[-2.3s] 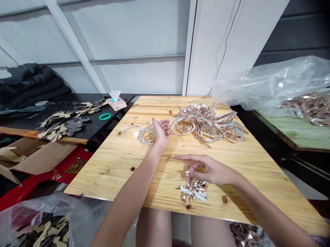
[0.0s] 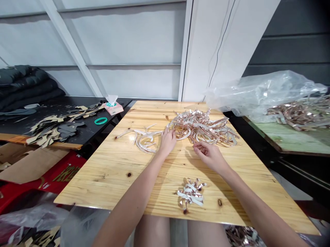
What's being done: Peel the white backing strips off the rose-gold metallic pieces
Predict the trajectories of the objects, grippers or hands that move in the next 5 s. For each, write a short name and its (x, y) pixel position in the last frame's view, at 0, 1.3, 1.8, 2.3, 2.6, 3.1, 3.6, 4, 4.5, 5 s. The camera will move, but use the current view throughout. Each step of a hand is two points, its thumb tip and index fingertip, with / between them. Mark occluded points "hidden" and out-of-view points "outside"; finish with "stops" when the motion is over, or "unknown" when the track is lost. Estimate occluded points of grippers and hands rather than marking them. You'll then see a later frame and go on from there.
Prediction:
rose-gold strip with white backing: (173, 128) (185, 121) (202, 131) (195, 142) (194, 142) (193, 141) (188, 141) (200, 144) (201, 145) (200, 143)
left hand: (174, 133)/(177, 132) (176, 132)/(181, 119) (195, 139)/(196, 131) unknown
right hand: (194, 149)/(193, 149) (197, 144)/(200, 131) (202, 140)/(201, 147) (196, 150)/(196, 155) (195, 149)/(195, 153) (194, 147)/(194, 150) (196, 148)/(197, 152) (200, 147)/(201, 151) (206, 145)/(207, 149) (208, 138)/(207, 148)

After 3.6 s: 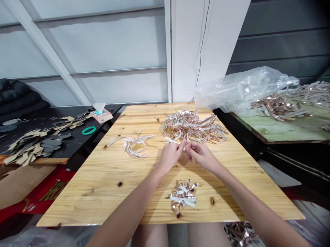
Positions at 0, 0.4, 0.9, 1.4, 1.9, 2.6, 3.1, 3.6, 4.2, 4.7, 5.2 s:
rose-gold strip with white backing: (178, 143) (188, 144) (189, 146) (188, 143) (186, 145) (190, 149) (193, 148) (193, 143) (181, 143) (177, 152) (184, 145)
left hand: (185, 141)/(181, 155) (189, 146)/(187, 154) (188, 143)/(190, 151) (183, 140)/(187, 148) (187, 142)/(190, 154) (189, 141)/(189, 156) (192, 142)/(191, 154) (186, 138)/(189, 146) (180, 139)/(184, 149) (187, 141)/(189, 153) (184, 138)/(190, 149)
right hand: (185, 149)/(187, 153) (189, 148)/(190, 152) (194, 145)/(195, 149) (196, 138)/(196, 148) (189, 144)/(193, 153) (197, 141)/(203, 148) (204, 135)/(211, 144) (216, 131)/(221, 140) (189, 142)/(189, 151) (189, 144)/(192, 152) (201, 137)/(206, 144)

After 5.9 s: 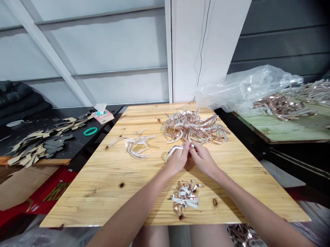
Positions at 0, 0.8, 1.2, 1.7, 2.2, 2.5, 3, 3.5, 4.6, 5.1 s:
rose-gold strip with white backing: (179, 148) (188, 147) (190, 148) (188, 150) (179, 149) (177, 145) (172, 142) (175, 137) (131, 141) (131, 141)
curled peeled foil strip: hidden hidden hidden hidden hidden hidden (198, 144) (198, 145) (189, 176) (179, 182)
left hand: (189, 143)/(194, 151) (192, 144)/(193, 153) (192, 146)/(194, 156) (196, 146)/(197, 160) (191, 145)/(196, 146) (197, 149)/(194, 147) (193, 143)/(191, 149) (190, 143)/(188, 148) (136, 128)/(147, 130) (175, 138)/(173, 138)
right hand: (189, 147)/(192, 153) (204, 136)/(209, 143) (212, 133)/(218, 139) (217, 135)/(223, 141) (208, 135)/(212, 141) (201, 137)/(206, 142) (200, 138)/(202, 144) (195, 145)/(195, 151) (185, 186)/(191, 185) (178, 193)/(182, 179)

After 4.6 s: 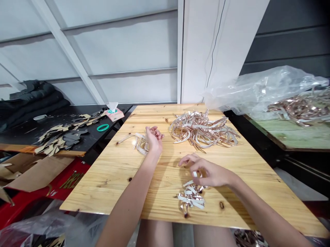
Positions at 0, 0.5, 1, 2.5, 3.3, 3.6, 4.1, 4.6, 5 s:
curled peeled foil strip: (196, 175) (186, 180) (192, 191) (193, 186) hidden hidden hidden hidden hidden
rose-gold strip with white backing: hidden hidden (178, 132) (194, 138) (192, 148) stops
left hand: (146, 126)/(155, 128) (183, 137)/(181, 137) (182, 135)/(182, 136) (188, 132)/(186, 143) (194, 138)/(193, 147) (194, 139)/(193, 148) (194, 139)/(191, 146) stops
right hand: (192, 185)/(198, 185) (184, 191)/(188, 178) (196, 212)/(186, 198) (205, 138)/(209, 136) (197, 146)/(196, 154) (196, 145)/(195, 155) (194, 149)/(190, 153) stops

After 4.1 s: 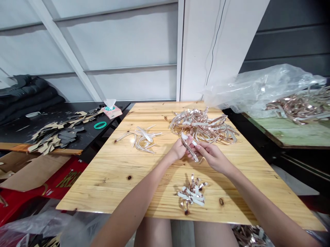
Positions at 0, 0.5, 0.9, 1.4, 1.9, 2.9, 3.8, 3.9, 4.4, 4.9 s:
rose-gold strip with white backing: (190, 148) (191, 149) (191, 147) (192, 148) (200, 147) (199, 143) (200, 144) (201, 144) (203, 148) (205, 146)
left hand: (194, 137)/(191, 144) (193, 137)/(191, 145) (193, 136)/(190, 143) (194, 135)/(190, 145) (204, 144)/(201, 153) (195, 137)/(199, 144) (199, 137)/(200, 146) (199, 137)/(199, 146) (206, 145)/(209, 151) (207, 144)/(204, 149)
right hand: (195, 147)/(190, 151) (197, 144)/(191, 150) (196, 147)/(191, 150) (199, 143)/(198, 146) (200, 147)/(201, 152) (206, 139)/(206, 148) (209, 138)/(210, 144) (213, 136)/(215, 142) (210, 138)/(213, 146) (221, 132)/(226, 141)

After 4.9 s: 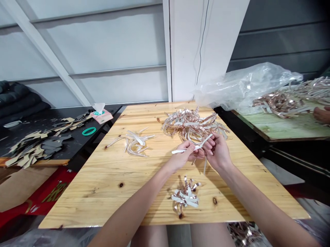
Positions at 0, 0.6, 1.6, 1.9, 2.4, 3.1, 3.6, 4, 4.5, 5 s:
rose-gold strip with white backing: (196, 147) (191, 141) (190, 151) (185, 152) (181, 145) (182, 145) (185, 146) (178, 143) (180, 145) (181, 147)
left hand: (197, 145)/(196, 150) (189, 139)/(189, 142) (197, 154)/(198, 140) (194, 150)/(193, 148) (185, 140)/(186, 151) (193, 146)/(196, 162) (191, 143)/(195, 157) (184, 140)/(189, 150) (188, 143)/(190, 151) (189, 144)/(194, 153)
right hand: (211, 132)/(216, 140) (200, 134)/(200, 140) (201, 140)/(200, 148) (194, 147)/(195, 154) (196, 140)/(202, 149) (194, 145)/(201, 152) (201, 139)/(208, 147) (211, 128)/(208, 140) (189, 145)/(194, 152) (195, 143)/(201, 152)

